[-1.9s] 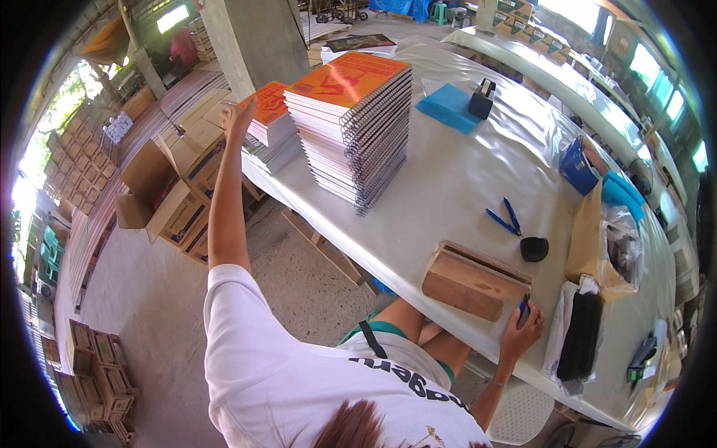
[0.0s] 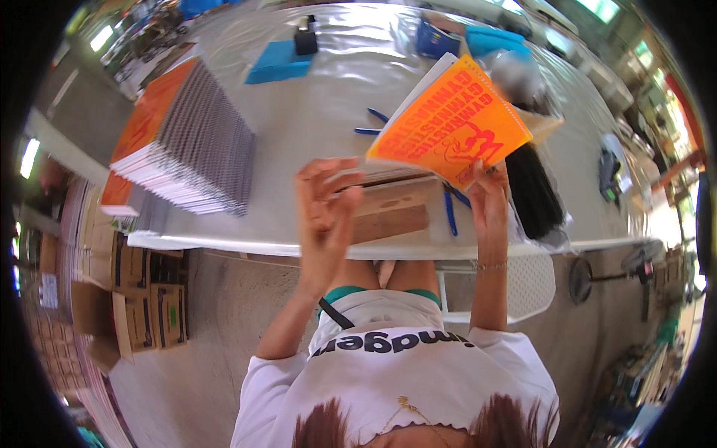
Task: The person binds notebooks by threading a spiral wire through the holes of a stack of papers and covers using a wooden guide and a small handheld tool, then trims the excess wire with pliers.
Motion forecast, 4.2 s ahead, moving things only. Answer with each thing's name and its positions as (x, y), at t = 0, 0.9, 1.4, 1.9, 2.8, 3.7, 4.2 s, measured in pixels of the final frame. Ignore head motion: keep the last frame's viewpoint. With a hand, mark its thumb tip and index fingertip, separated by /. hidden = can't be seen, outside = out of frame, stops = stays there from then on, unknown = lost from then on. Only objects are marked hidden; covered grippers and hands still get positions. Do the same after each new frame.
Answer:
orange-covered notebook: (450, 123) (341, 177) (354, 180) (362, 181) (352, 178) (350, 191) (350, 179)
black spiral wire coil: hidden hidden hidden (520, 185) (459, 184) (447, 197) (448, 190)
left hand: (355, 195)/(335, 166) (315, 189)/(294, 152) (282, 155)/(301, 148) (361, 181)/(329, 149) (419, 189)/(406, 173) (404, 208)/(411, 195) (412, 196)/(404, 180)
right hand: (478, 163)/(480, 150) (512, 164)/(513, 150) (485, 176)/(488, 166) (485, 166)/(485, 160) (431, 184)/(432, 170) (432, 207)/(428, 194) (435, 201)/(436, 187)

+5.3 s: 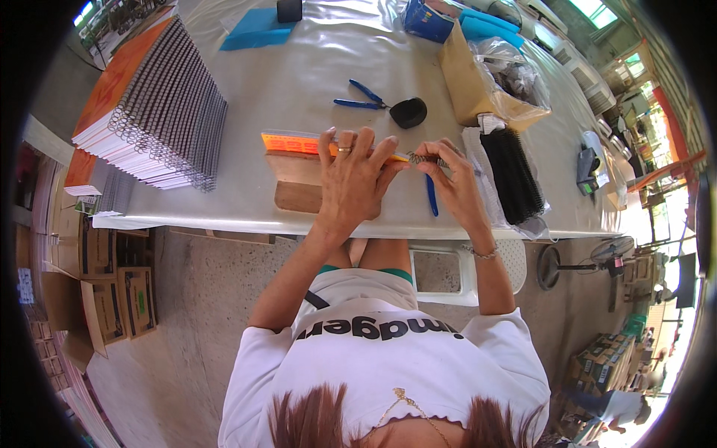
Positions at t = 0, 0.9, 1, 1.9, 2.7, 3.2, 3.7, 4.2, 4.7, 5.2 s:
blue-handled pliers: (432, 190) (432, 190) (432, 190) (432, 190) (432, 190) (432, 190) (432, 190) (435, 188) (423, 209) (417, 198)
left hand: (404, 165)/(391, 144) (396, 159)/(394, 136) (396, 159)/(395, 134) (382, 164)/(392, 125) (390, 166)/(392, 124) (389, 164)/(392, 119) (386, 158)/(394, 117) (391, 154)/(390, 150) (391, 150)/(389, 145) (387, 150)/(385, 145)
right hand: (417, 165)/(421, 155) (413, 153)/(415, 145) (410, 155)/(411, 145) (399, 152)/(407, 146) (407, 149)/(411, 143) (401, 151)/(404, 144) (409, 163)/(413, 158) (423, 195)/(444, 174) (438, 202)/(400, 209) (431, 186)/(390, 198)

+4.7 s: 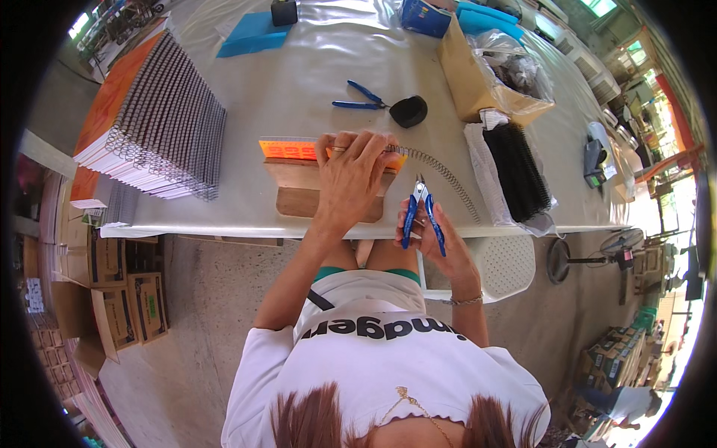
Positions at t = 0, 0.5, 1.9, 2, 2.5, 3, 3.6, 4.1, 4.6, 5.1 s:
black spiral wire coil: (441, 169) (435, 158) (435, 159) (437, 158) (443, 157) (440, 160) (439, 162) (441, 161) (435, 160) (429, 159)
blue-handled pliers: (421, 213) (414, 203) (402, 202) (400, 201) (401, 198) (396, 199) (398, 197) (395, 198) (446, 187) (462, 188)
left hand: (390, 152)/(388, 147) (386, 152)/(384, 147) (369, 156)/(383, 143) (369, 156)/(384, 142) (382, 154)/(385, 147) (381, 157)/(383, 152) (380, 159)/(382, 151) (383, 160)/(383, 152) (379, 148)/(379, 143) (378, 167)/(352, 143)
right hand: (439, 203)/(403, 210) (432, 187)/(392, 201) (416, 180)/(373, 199) (414, 179)/(370, 198) (412, 174)/(374, 197) (405, 175)/(369, 194) (405, 174)/(378, 203) (405, 174)/(376, 203) (434, 186)/(434, 192) (396, 123)/(407, 107)

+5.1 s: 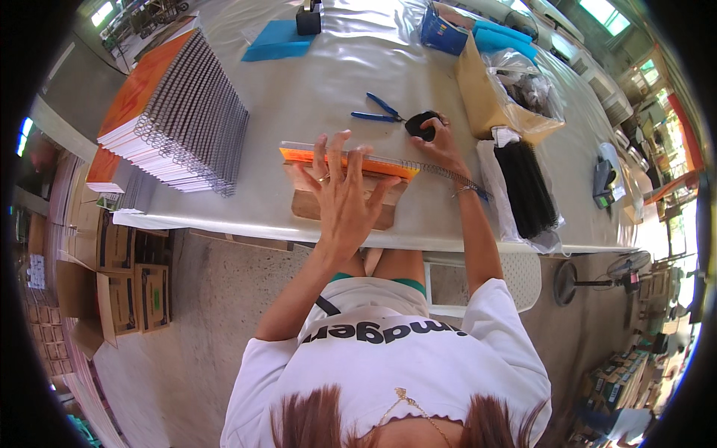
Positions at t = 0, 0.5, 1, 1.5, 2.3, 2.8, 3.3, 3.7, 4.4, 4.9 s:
black spiral wire coil: (440, 171) (447, 188) (449, 194) (436, 175) (433, 174) (418, 172) (405, 159) (402, 158) (402, 157) (387, 158)
black rounded hand tool: (422, 125) (418, 155) (419, 157) (408, 156) (397, 161) (385, 154) (391, 131) (382, 126) (370, 124) (363, 138)
left hand: (391, 177)/(368, 152) (388, 175)/(367, 157) (391, 171)/(371, 154) (388, 169)/(367, 155) (369, 162)/(344, 141) (362, 163)/(336, 144) (356, 157)/(334, 137) (349, 148)/(314, 122) (337, 150)/(309, 130) (332, 152)/(305, 135)
right hand: (411, 137)/(423, 122) (420, 172)/(423, 167) (411, 165)/(416, 158) (405, 159)/(408, 161) (405, 151)/(396, 158) (394, 149)/(387, 147) (391, 112)/(388, 120) (396, 97)/(379, 114) (367, 101)/(368, 120) (346, 135)/(359, 140)

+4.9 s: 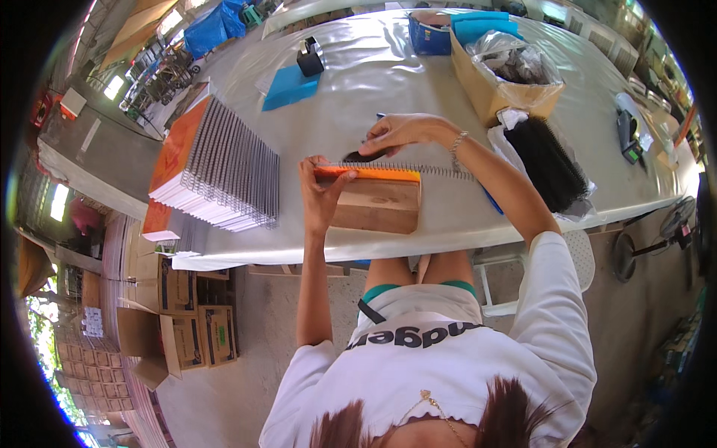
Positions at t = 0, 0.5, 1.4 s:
black spiral wire coil: (403, 168) (396, 168) (385, 170)
black rounded hand tool: (364, 155) (359, 156) (330, 157)
left hand: (353, 173)/(326, 164) (337, 172)/(314, 154) (322, 173)/(312, 153)
right hand: (359, 156)/(375, 158) (352, 159)/(361, 162) (325, 152)/(341, 165)

